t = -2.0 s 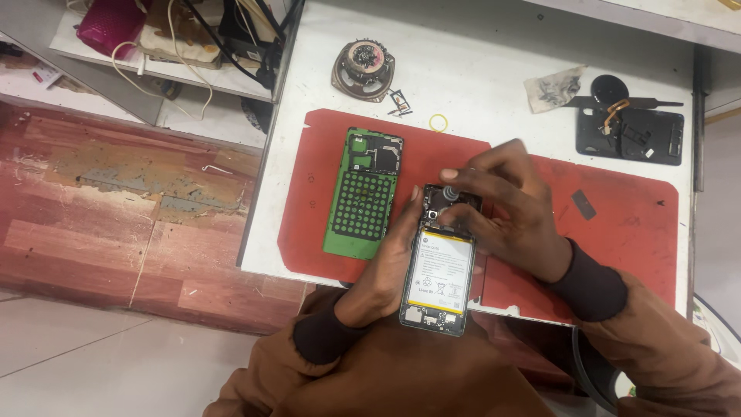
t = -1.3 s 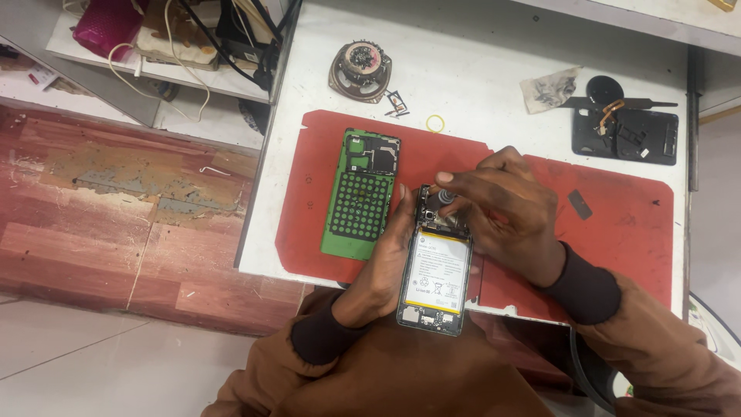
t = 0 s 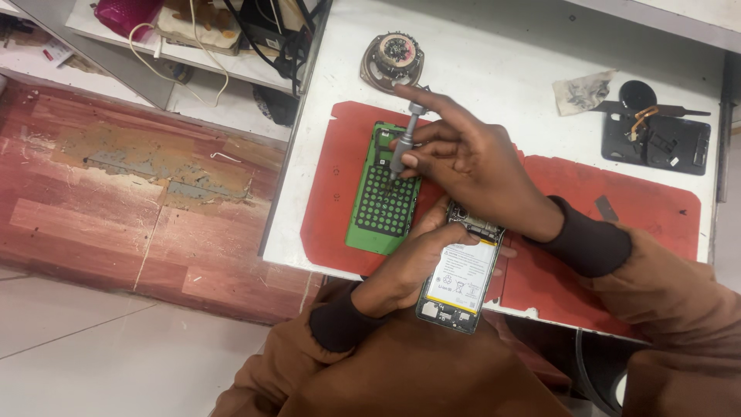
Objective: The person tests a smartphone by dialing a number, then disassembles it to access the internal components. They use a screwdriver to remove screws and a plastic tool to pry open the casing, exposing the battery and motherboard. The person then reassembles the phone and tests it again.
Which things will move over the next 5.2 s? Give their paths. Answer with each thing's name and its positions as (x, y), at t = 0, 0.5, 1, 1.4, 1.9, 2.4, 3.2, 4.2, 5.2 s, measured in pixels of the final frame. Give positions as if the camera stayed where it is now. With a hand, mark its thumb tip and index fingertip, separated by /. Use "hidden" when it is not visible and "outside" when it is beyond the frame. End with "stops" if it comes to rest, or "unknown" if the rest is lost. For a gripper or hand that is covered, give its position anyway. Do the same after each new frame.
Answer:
silver precision screwdriver: (404, 144) (538, 143) (564, 174) (565, 176) (569, 175) (572, 176) (585, 182) (548, 200) (556, 196)
left hand: (469, 236)/(477, 195) (478, 228)/(481, 189) (487, 218)/(485, 188) stops
right hand: (413, 160)/(403, 88) (538, 148)/(562, 85) (565, 181)/(589, 130) (566, 183)/(591, 133) (569, 183)/(602, 132) (566, 182)/(610, 130) (563, 189)/(634, 149) (538, 215)/(577, 178) (552, 206)/(582, 177)

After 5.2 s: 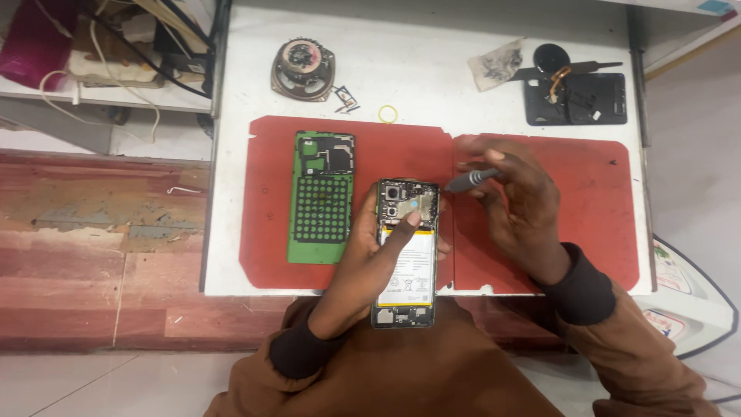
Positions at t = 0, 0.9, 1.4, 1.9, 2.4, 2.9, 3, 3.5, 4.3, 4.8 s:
silver precision screwdriver: (467, 182) (492, 182) (474, 176) stops
left hand: (418, 215)/(413, 187) (417, 217)/(419, 189) (427, 225)/(420, 190) (426, 224)/(420, 194) (428, 227)/(416, 198) (430, 230)/(419, 199) (432, 225)/(418, 199) (431, 232)/(422, 213) (437, 238)/(425, 216) (430, 247)/(421, 223)
right hand: (480, 186)/(491, 157) (484, 180)/(491, 136) (474, 219)/(470, 174) (454, 227)/(448, 212) (458, 223)/(446, 211) (451, 219)/(450, 200) (452, 226)/(449, 197) (443, 242)/(445, 206) (450, 227)/(449, 217) (452, 236)/(451, 225)

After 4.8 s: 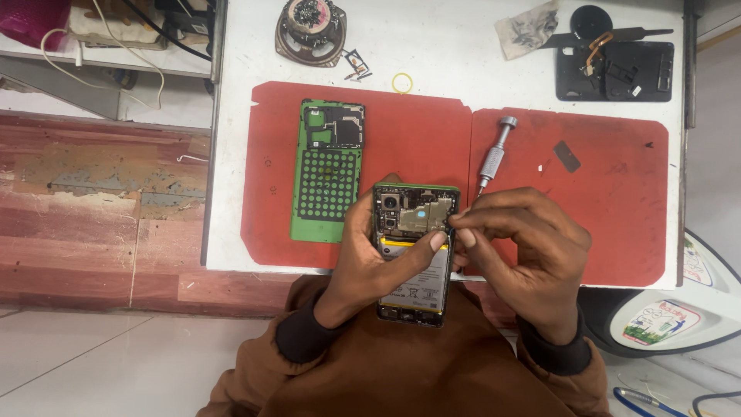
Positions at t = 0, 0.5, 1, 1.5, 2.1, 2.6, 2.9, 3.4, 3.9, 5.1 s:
opened green smartphone: (415, 255) (416, 255) (414, 254) (412, 257) (411, 257) (411, 258) (411, 259) (413, 257) (417, 257) (419, 193)
left hand: (439, 240)/(430, 211) (436, 233)/(430, 217) (439, 231)/(434, 218) (440, 236)/(433, 220) (438, 238)/(432, 220) (439, 239)/(433, 221) (440, 241)/(430, 221) (444, 240)/(431, 219) (447, 240)/(438, 221) (461, 149)/(439, 136)
right hand: (464, 227)/(464, 215) (462, 226)/(466, 215) (455, 221)/(462, 206) (454, 223)/(459, 207) (454, 224)/(457, 208) (452, 226)/(456, 210) (460, 224)/(467, 202) (453, 225)/(458, 186) (455, 227)/(456, 190) (468, 142)/(472, 98)

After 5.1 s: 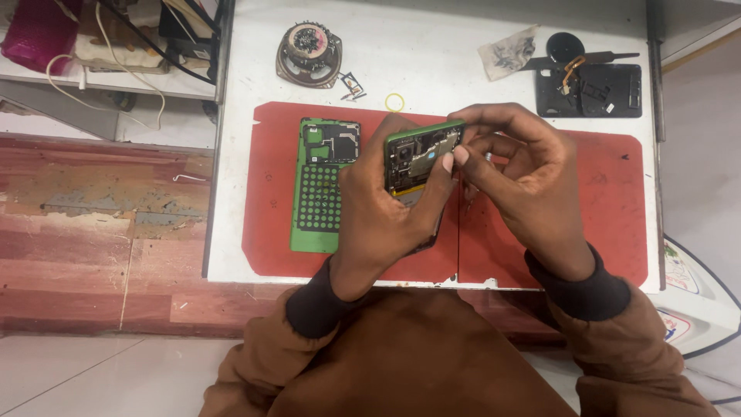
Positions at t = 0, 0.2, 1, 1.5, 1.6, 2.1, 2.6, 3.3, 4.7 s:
left hand: (452, 155)/(433, 145) (448, 143)/(433, 136) (440, 151)/(426, 139) (436, 154)/(420, 140) (439, 154)/(421, 139) (435, 146)/(420, 135) (438, 152)/(423, 144) (442, 157)/(424, 141) (450, 169)/(425, 158)
right hand: (457, 152)/(458, 117) (459, 150)/(456, 112) (456, 149)/(446, 117) (453, 149)/(443, 120) (452, 149)/(442, 119) (448, 151)/(442, 113) (447, 151)/(444, 114) (451, 148)/(450, 117) (452, 158)/(449, 126)

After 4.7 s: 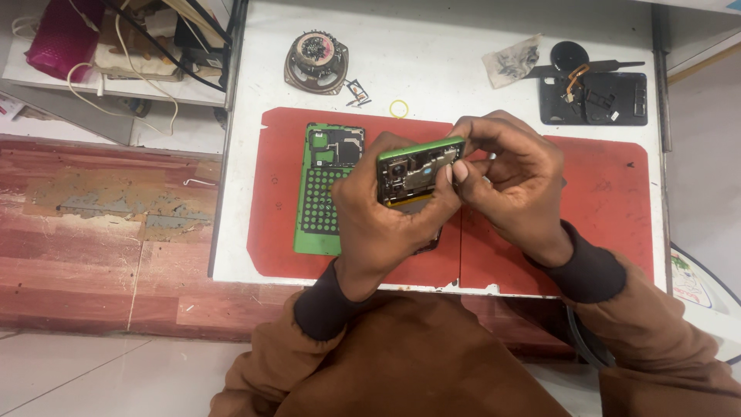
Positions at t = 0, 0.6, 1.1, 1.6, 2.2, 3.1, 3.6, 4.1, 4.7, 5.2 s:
opened green smartphone: (418, 204) (423, 208) (423, 205) (411, 193) (406, 188) (402, 188) (399, 191) (402, 192) stops
left hand: (453, 172)/(428, 160) (458, 174)/(434, 161) (459, 172)/(437, 160) (440, 155)/(426, 146) (436, 152)/(418, 139) (423, 158)/(390, 113) (420, 163)/(393, 121) (428, 168)/(403, 128) (429, 173)/(405, 145) (434, 173)/(407, 145)
right hand: (456, 161)/(453, 129) (457, 165)/(453, 134) (458, 163)/(454, 134) (456, 154)/(448, 122) (449, 161)/(441, 114) (444, 158)/(434, 140) (437, 178)/(437, 135) (437, 172)/(445, 135) (440, 174)/(459, 140) (437, 172)/(455, 138)

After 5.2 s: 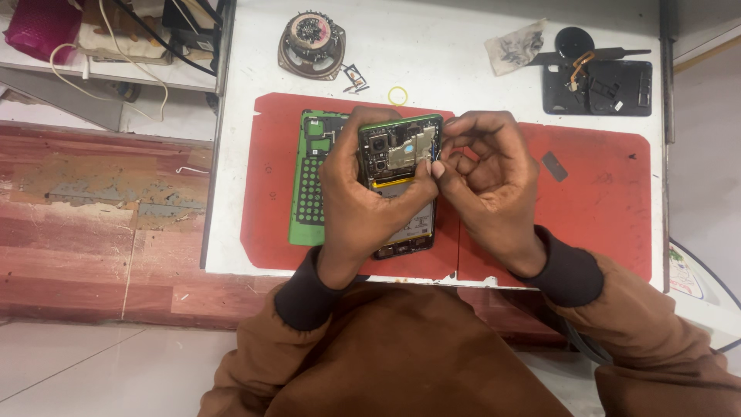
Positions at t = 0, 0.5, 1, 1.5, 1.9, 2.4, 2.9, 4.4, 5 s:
left hand: (434, 164)/(407, 134) (415, 163)/(404, 140) (360, 148)/(409, 137) (362, 151)/(407, 145) (378, 157)/(412, 141) (408, 150)/(396, 125) (419, 150)/(422, 133) (432, 160)/(421, 126) (438, 160)/(427, 127)
right hand: (437, 162)/(457, 127) (437, 168)/(439, 128) (438, 168)/(436, 130) (438, 170)/(439, 122) (442, 171)/(446, 124) (445, 173)/(441, 121) (439, 167)/(435, 108) (445, 158)/(446, 115) (448, 158)/(453, 116)

